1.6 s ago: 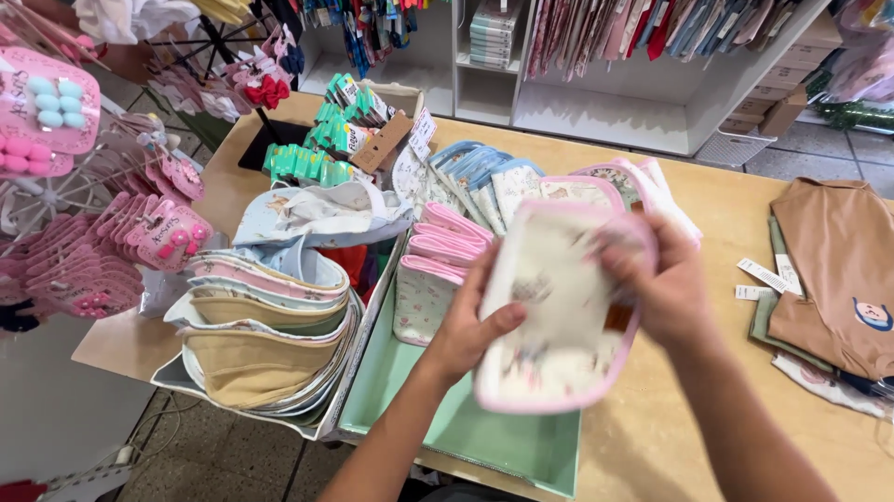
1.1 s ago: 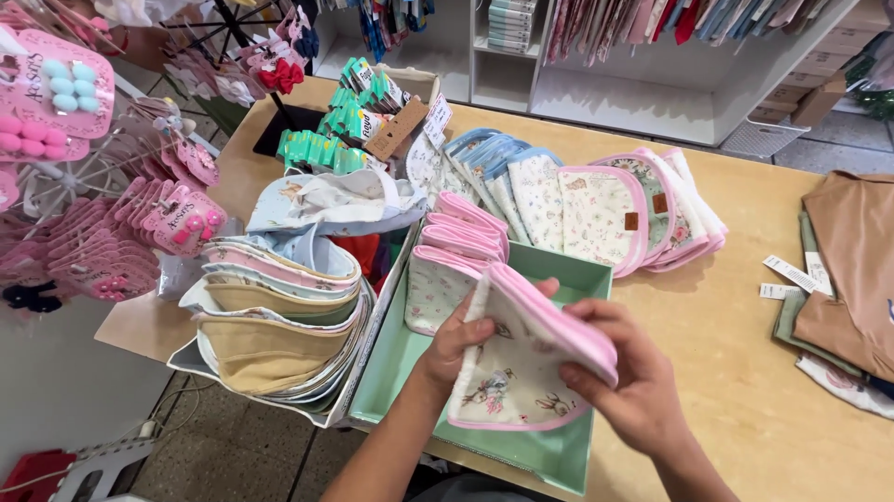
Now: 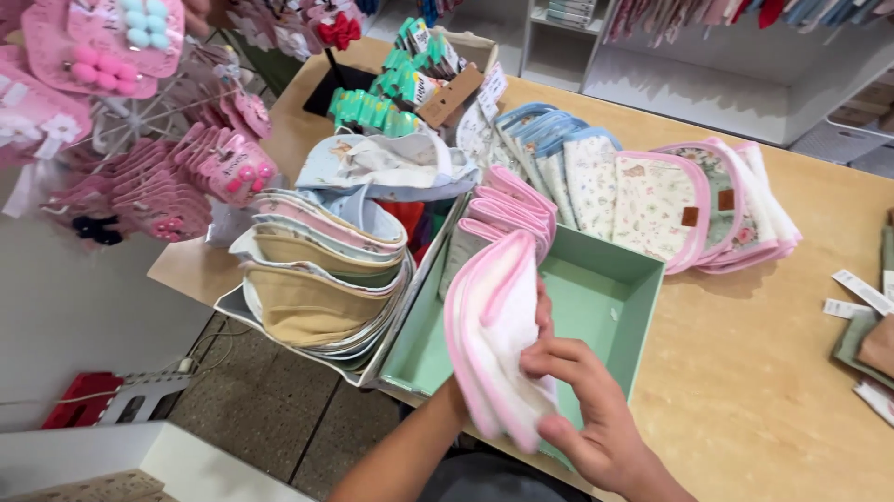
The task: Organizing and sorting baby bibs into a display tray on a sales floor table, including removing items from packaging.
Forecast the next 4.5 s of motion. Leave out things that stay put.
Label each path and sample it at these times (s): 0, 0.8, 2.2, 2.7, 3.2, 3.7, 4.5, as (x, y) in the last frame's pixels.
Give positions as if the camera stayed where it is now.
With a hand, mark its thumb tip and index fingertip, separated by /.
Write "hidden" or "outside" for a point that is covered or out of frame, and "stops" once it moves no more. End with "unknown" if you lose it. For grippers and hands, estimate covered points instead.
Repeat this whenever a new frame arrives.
cream animal-print bib with pink trim: (497, 342) (556, 332) (546, 327) (534, 344) (531, 302) (525, 341) (526, 340)
left hand: (493, 286)/(518, 262) (450, 294)/(522, 292) (513, 324)/(528, 295) (503, 288)/(506, 288) (541, 344)/(548, 318) (507, 319)/(519, 309) (482, 322)/(481, 298)
right hand: (546, 422)/(528, 366) (620, 336)/(631, 311) (580, 353)/(600, 310) (547, 381)/(546, 360) (514, 401)/(529, 334) (556, 341)/(556, 321) (569, 379)/(562, 352)

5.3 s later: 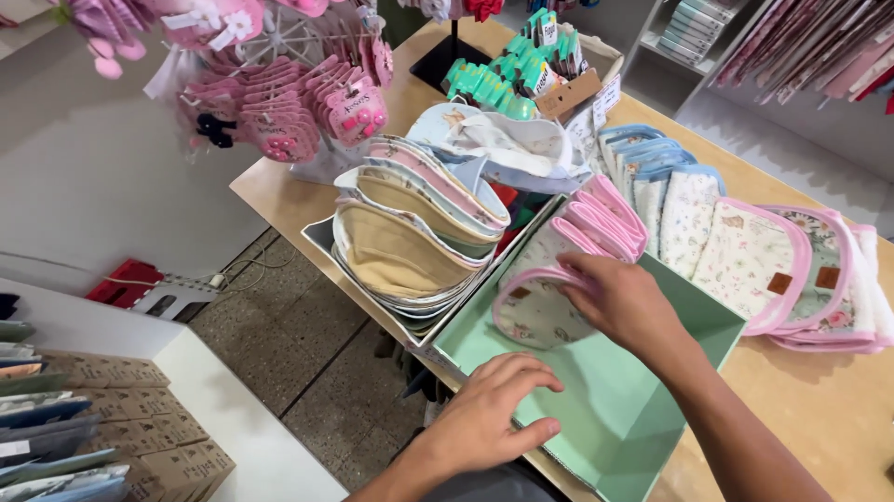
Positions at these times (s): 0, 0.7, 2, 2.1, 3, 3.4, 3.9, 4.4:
cream animal-print bib with pink trim: (542, 307) (549, 282) stops
white small-flower bib with pink trim: (754, 264) (754, 264) (754, 264) (754, 264) (782, 268) (855, 274) (685, 350) (592, 377)
left hand: (555, 425)/(557, 389) (571, 386)/(570, 352) (596, 420)/(589, 402) (598, 426)/(586, 412) (599, 425)/(587, 411) (695, 368)/(685, 315) (642, 367)/(657, 338) (583, 373)/(574, 343)
right hand: (568, 290)/(563, 260) (594, 275)/(607, 245) unknown

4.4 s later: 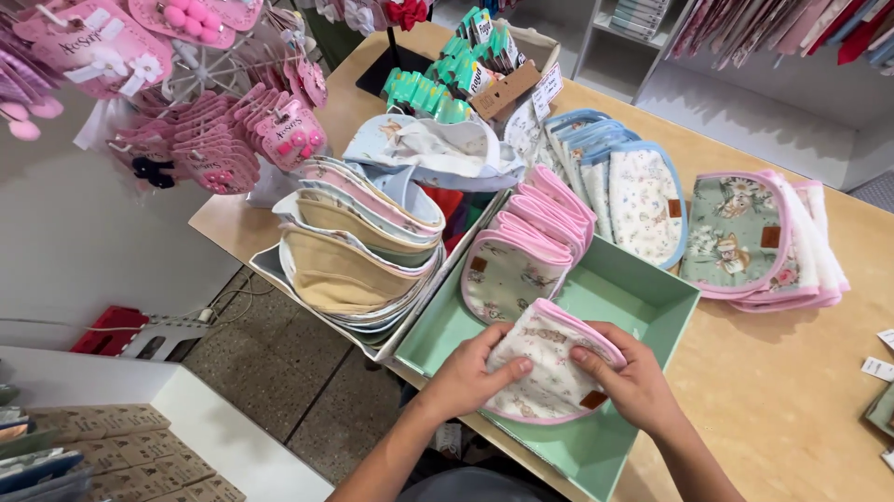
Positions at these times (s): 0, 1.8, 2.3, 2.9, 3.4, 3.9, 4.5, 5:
white small-flower bib with pink trim: (550, 365) (487, 287) stops
green animal-print bib with pink trim: (736, 233) (725, 221) (725, 233) (828, 254) (608, 355) (602, 387) (498, 337) (512, 340)
right hand: (575, 351)/(569, 335) (738, 191)/(750, 159) (704, 190)/(700, 167) (892, 233)/outside (677, 362)/(684, 340) (667, 373)/(683, 343) (540, 304)/(544, 283) (542, 421)/(558, 379)

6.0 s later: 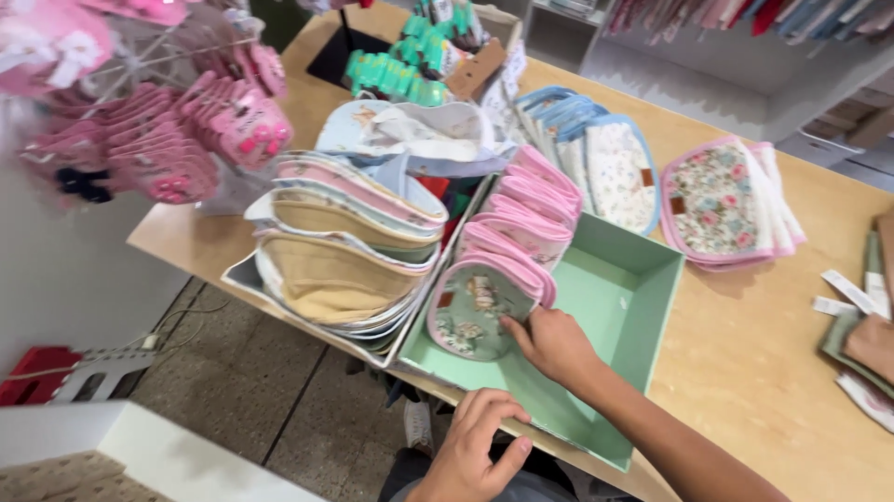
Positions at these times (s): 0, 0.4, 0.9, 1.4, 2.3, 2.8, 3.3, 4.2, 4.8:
green animal-print bib with pink trim: (482, 310) (506, 300) (506, 300) (506, 300) hidden hidden hidden hidden hidden
rose-print bib with pink trim: (715, 202) (715, 202) (711, 204) (637, 237) (467, 314) (473, 313) (478, 289) (485, 300) (485, 300)
pink small-animal-print bib: hidden hidden hidden (721, 210) (721, 210) (721, 210) (721, 210) (774, 227) (576, 342)
left hand: (527, 436)/(527, 422) (563, 437)/(561, 440) (577, 432)/(572, 427) (523, 307)/(506, 275) (478, 473)/(485, 469) (504, 372)/(493, 358) (511, 351)/(498, 323) (590, 421)/(577, 409) (564, 410)/(535, 397)
right hand: (505, 321)/(531, 335) (719, 221)/(745, 221) (742, 243)/(758, 244) unknown

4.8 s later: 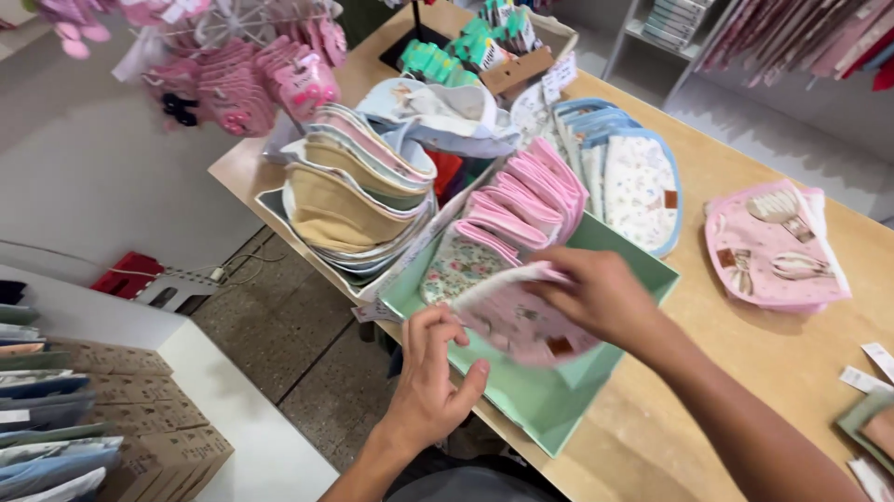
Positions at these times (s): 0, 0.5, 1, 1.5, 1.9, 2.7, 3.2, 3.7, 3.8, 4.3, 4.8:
pink small-animal-print bib: (524, 315) (456, 286) (453, 286) (453, 286) (453, 286) hidden hidden hidden hidden hidden hidden
pink balloon-print bib: (773, 244) (773, 244) (758, 243) (808, 260) (540, 305) (460, 291) (468, 286) stops
pink bunny-print bib: hidden hidden hidden (747, 238) (747, 238) (747, 238) (790, 252) (771, 254) (771, 258) (763, 262) (731, 271)
left hand: (485, 363)/(465, 347) (439, 429)/(433, 435) (432, 449)/(430, 458) (475, 444)/(472, 451) (479, 413)/(476, 414) (511, 342)/(500, 309) (501, 324)/(483, 296) (496, 337)/(472, 315) (489, 337)/(475, 314) (491, 344)/(492, 324) (501, 348)/(499, 318)
right hand: (533, 285)/(527, 271) (459, 259)/(455, 220) (769, 279)/(824, 280) (834, 248)/(855, 242) (558, 255)/(555, 241) (684, 216)/(688, 195) (807, 281)/(855, 281) (783, 290)/(829, 287) (782, 291)/(828, 288) (778, 294)/(827, 286) (751, 303)/(792, 287)

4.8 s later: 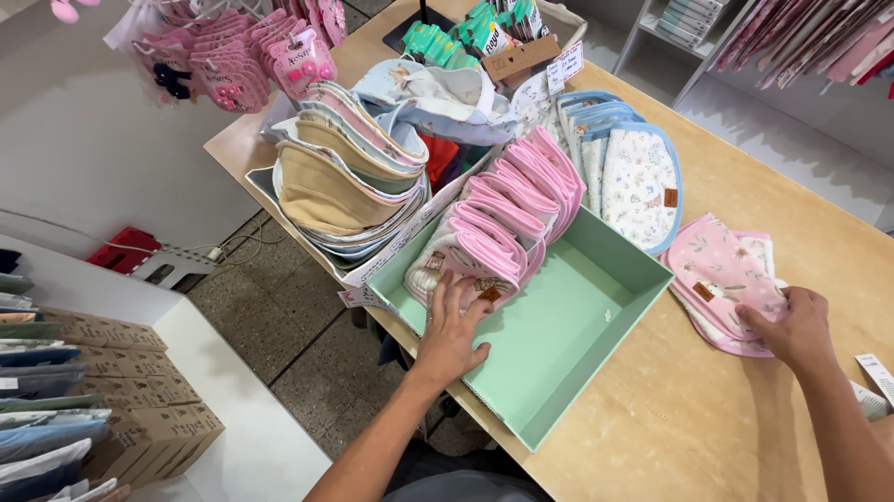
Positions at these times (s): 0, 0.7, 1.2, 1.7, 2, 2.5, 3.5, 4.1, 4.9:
pink bunny-print bib: (724, 276) (723, 286) (665, 288) (569, 291) (446, 295) (431, 285) stops
white patterned bib with pink trim: (712, 323) (712, 323) (712, 323) (712, 323) (712, 323) (712, 323) (712, 323) (687, 311) (254, 272)
left hand: (485, 343)/(484, 312) (499, 316)/(465, 287) (494, 312)/(469, 280) (478, 369)/(468, 347) (431, 423)/(419, 416) (395, 414)/(384, 409) (415, 451)/(417, 462) (437, 458)/(447, 435) outside

